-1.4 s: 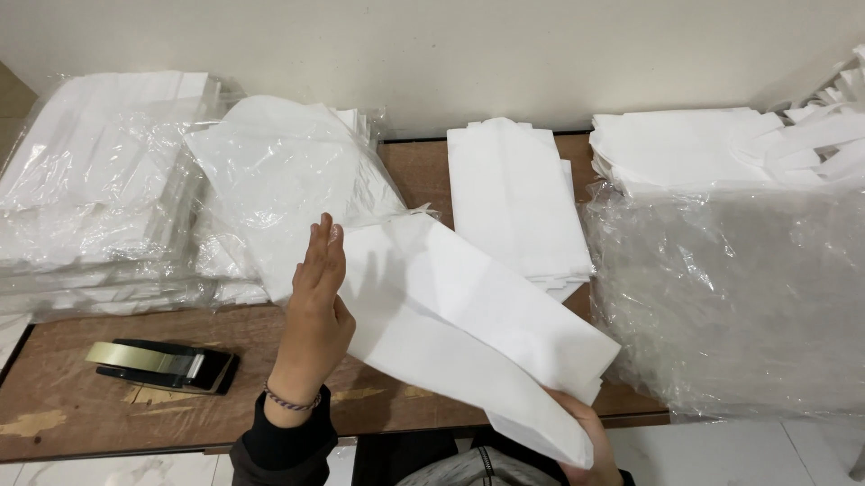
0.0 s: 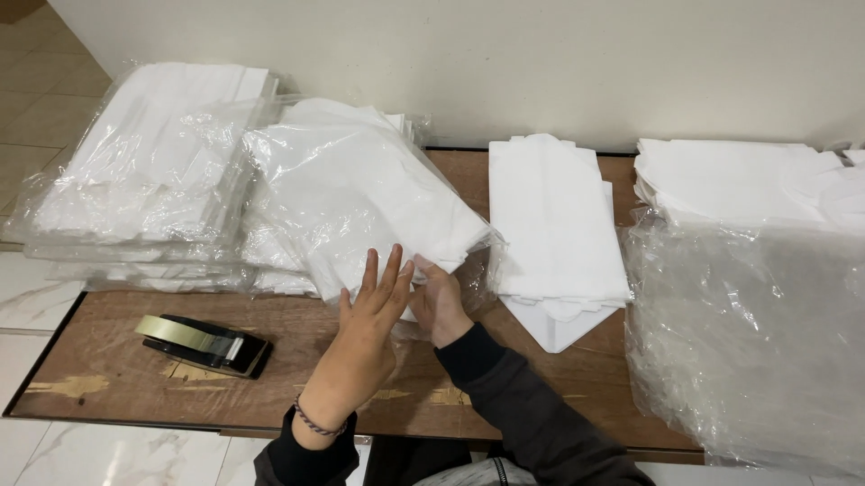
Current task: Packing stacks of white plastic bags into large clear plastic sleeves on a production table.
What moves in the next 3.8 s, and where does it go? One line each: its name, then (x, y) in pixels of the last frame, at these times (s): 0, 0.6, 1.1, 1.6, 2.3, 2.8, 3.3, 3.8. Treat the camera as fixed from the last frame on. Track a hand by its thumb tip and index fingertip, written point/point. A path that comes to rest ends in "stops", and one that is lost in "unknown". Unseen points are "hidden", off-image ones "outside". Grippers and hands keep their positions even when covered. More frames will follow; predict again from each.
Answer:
folded stack of white bags: (381, 200) (373, 202) (370, 205) (345, 179) (359, 192) (371, 193) stops
clear plastic sleeve with white bags: (362, 209) (364, 209) (363, 208) (349, 203) (362, 205) (373, 206) (379, 204) (380, 204)
left hand: (374, 336)/(414, 264) (361, 335)/(407, 262) (365, 332)/(405, 260) (387, 354)/(426, 287) (396, 338)/(414, 269) stops
right hand: (420, 255)/(412, 255) (410, 245)/(420, 249) (436, 273)/(428, 271) (415, 249)/(389, 258) (414, 278)/(424, 259) (517, 276)/(507, 264) (582, 283)/(573, 319) (585, 291)/(577, 303)

